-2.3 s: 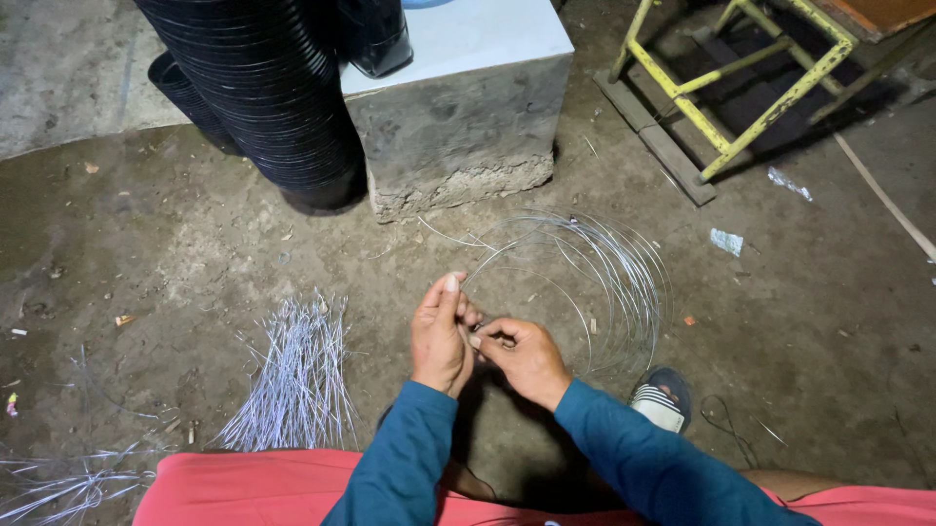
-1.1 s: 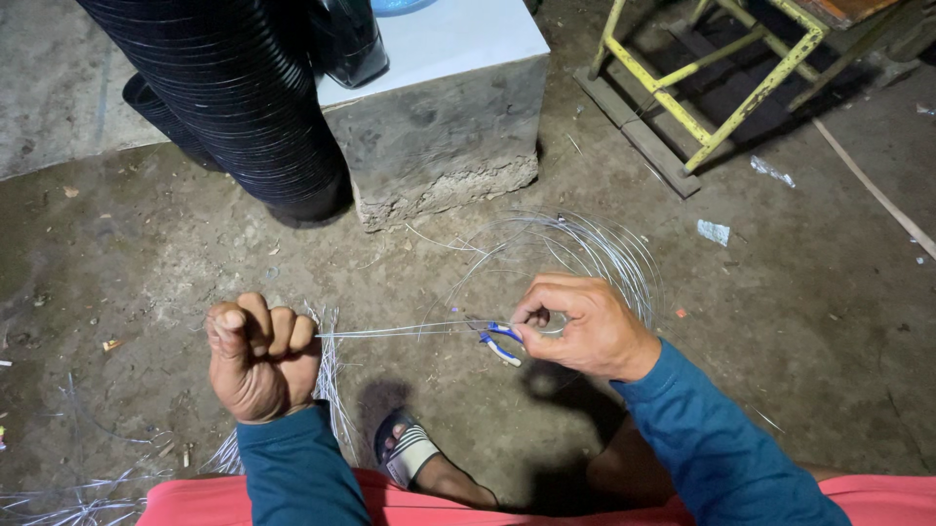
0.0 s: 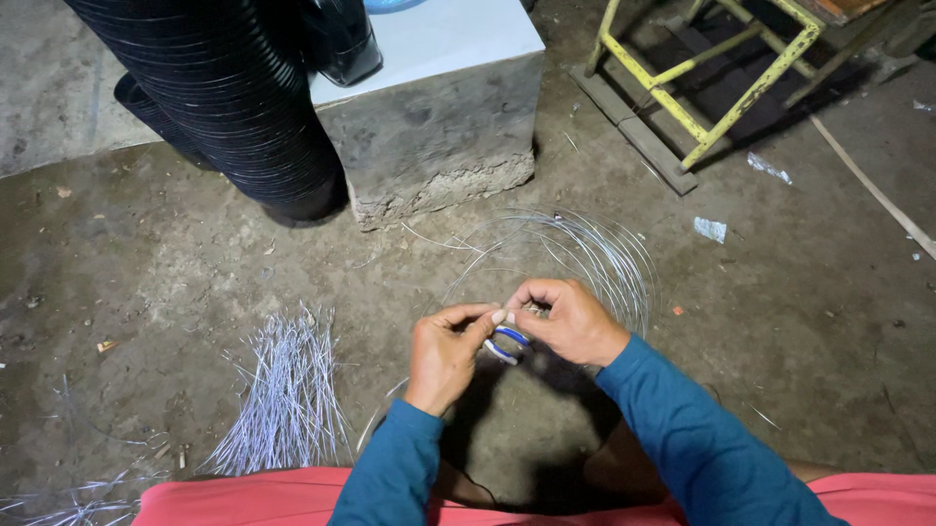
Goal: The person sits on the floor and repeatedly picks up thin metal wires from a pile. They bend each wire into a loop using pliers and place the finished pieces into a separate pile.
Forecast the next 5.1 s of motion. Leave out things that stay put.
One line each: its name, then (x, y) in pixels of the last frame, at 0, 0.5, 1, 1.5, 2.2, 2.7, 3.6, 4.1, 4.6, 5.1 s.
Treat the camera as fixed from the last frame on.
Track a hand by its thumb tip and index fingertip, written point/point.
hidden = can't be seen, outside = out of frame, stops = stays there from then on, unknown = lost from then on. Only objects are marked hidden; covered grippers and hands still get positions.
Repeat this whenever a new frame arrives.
thin metal wire: (398, 387) (395, 381) (485, 320) (424, 247) (482, 322) (427, 233) (489, 346) (511, 346) (535, 318) (552, 297)
left hand: (497, 317)/(498, 310) (491, 312)/(490, 308) (496, 321)/(492, 323) (483, 316)/(483, 328) (489, 330)/(491, 344) (495, 326)/(490, 326) (495, 355)/(500, 365) (503, 351)/(511, 332) (509, 340)/(513, 341) (496, 336)/(489, 316)
right hand: (511, 317)/(513, 315) (509, 314)/(508, 322) (514, 324)/(516, 321) (508, 330)/(503, 309) (511, 342)/(509, 334) (519, 325)/(514, 332) (524, 377)/(522, 365) (538, 367)/(535, 354) (561, 283)/(555, 293) (613, 233)/(611, 239)

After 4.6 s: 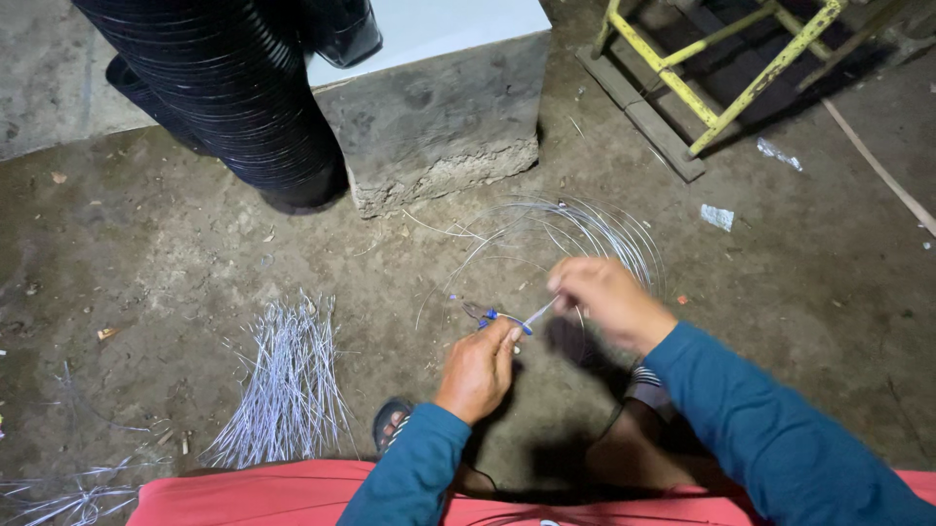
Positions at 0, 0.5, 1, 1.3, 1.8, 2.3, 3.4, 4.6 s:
thin metal wire: (538, 313) (555, 291) (505, 318) (513, 295) (359, 305) hidden hidden hidden
thin metal wire: hidden hidden hidden hidden (524, 259) (516, 254) (521, 255) (443, 339)
left hand: (512, 335)/(516, 336) (498, 331)/(492, 309) (501, 327)/(505, 316) (498, 324)/(504, 310) (355, 316)/(352, 311) (338, 329)/(301, 321) (474, 360)/(464, 337) (378, 275)/(387, 287)
right hand: (565, 277)/(559, 287) (619, 225)/(618, 231) (509, 314)/(518, 320) (533, 259)/(533, 270) (588, 318)/(591, 317) (584, 332)/(592, 332) (577, 316)/(589, 313) (541, 332)/(535, 322)

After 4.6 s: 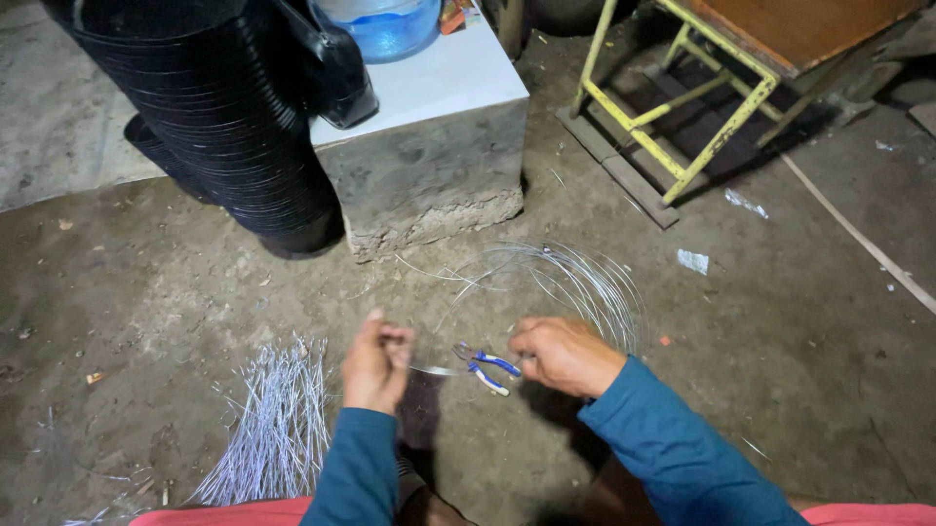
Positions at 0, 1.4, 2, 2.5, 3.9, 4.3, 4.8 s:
thin metal wire: (436, 371) (498, 488) (483, 469) (483, 425) (437, 382) (410, 367) (402, 371)
left hand: (375, 311)/(384, 322) (437, 333)/(448, 329) (438, 333)/(442, 330) (478, 348)/(480, 342) (373, 322)/(386, 316) (303, 328)/(315, 324) (257, 344)/(274, 342)
right hand: (528, 363)/(522, 354) (492, 370)/(477, 352) (474, 437)/(469, 432) (504, 331)/(507, 307) (459, 387)/(458, 383) (483, 377)/(481, 368) (498, 377)/(503, 368)

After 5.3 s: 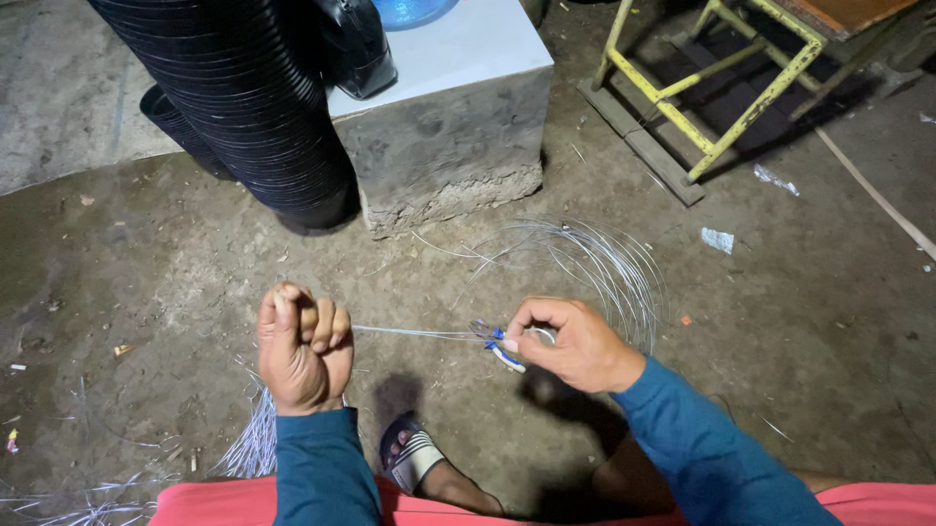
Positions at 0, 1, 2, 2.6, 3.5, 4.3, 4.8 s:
thin metal wire: (417, 333) (405, 368) (411, 367) (462, 289) (460, 283) (421, 261) (457, 286)
left hand: (278, 300)/(293, 296) (499, 331)/(497, 318) (495, 330)/(497, 330) (493, 332)/(495, 347) (488, 335)/(487, 350) (488, 331)/(484, 334) (488, 341)/(491, 352)

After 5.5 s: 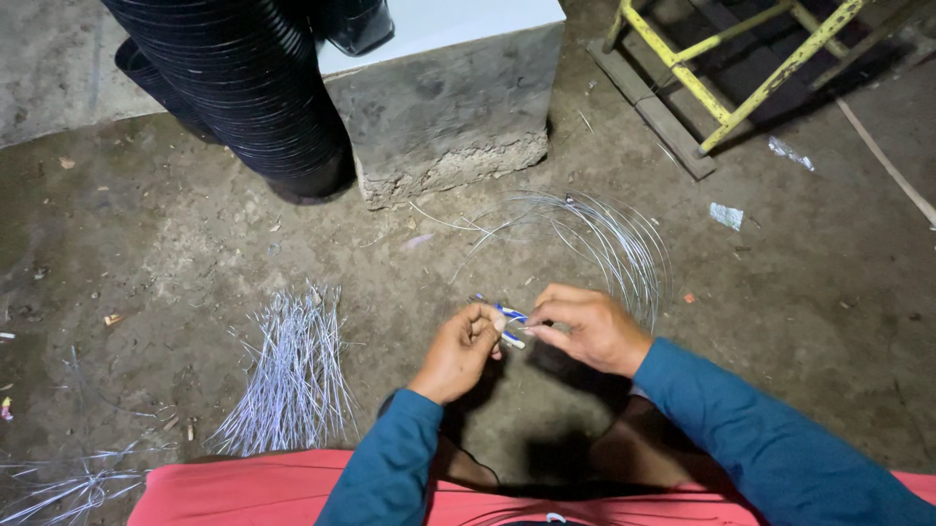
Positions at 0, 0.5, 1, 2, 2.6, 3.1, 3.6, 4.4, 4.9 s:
thin metal wire: (509, 323) (530, 318) (581, 292) hidden hidden hidden hidden hidden hidden
left hand: (502, 325)/(504, 322) (518, 327)/(519, 327) (529, 339)/(526, 340) (308, 371)/(301, 372) (330, 340)/(277, 327) (417, 317)/(381, 283) (463, 312)/(433, 274) (487, 314)/(463, 275) (501, 309)/(480, 270)
right hand: (534, 334)/(532, 323) (542, 308)/(548, 313) (649, 219)/(642, 226) (624, 393)/(624, 392) (608, 377)/(611, 377) (618, 413)/(620, 414) (623, 401)/(624, 397) (619, 400)/(616, 389) (617, 271)/(617, 253)

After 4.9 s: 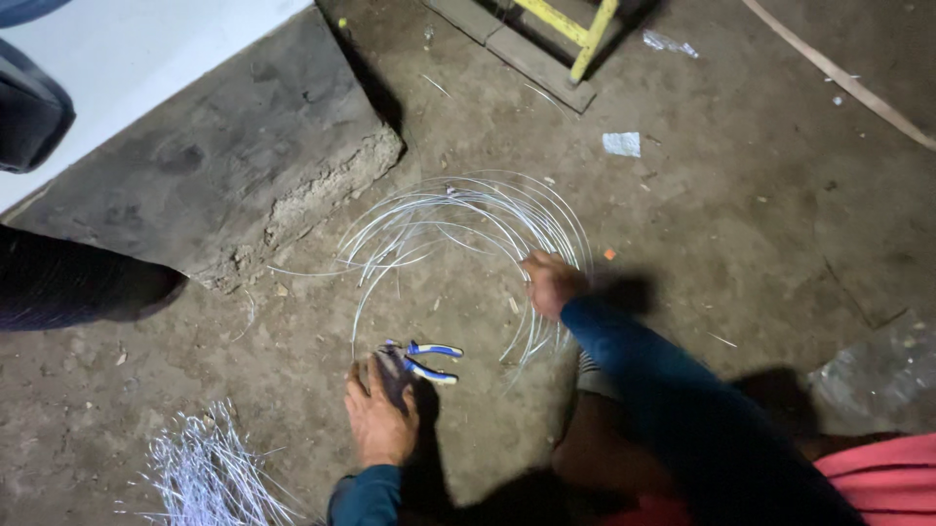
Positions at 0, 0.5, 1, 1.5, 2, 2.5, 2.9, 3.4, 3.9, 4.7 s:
thin metal wire: (505, 245) (447, 295) (339, 460) (422, 508) outside outside outside outside (389, 519) outside
left hand: (406, 390)/(367, 355) (408, 367)/(383, 351) (144, 423)/(152, 414) (264, 407)/(268, 396) (301, 422)/(318, 405) (322, 450)/(348, 429) (377, 451)/(397, 439) (360, 446)/(383, 435) (320, 444)/(342, 432) outside
right hand: (530, 282)/(523, 261) (479, 314)/(461, 306) (414, 452)/(411, 442) (473, 385)/(467, 372) (465, 472)/(450, 453) outside (422, 493)/(401, 444) (410, 493)/(394, 453) (400, 521)/(392, 506) outside

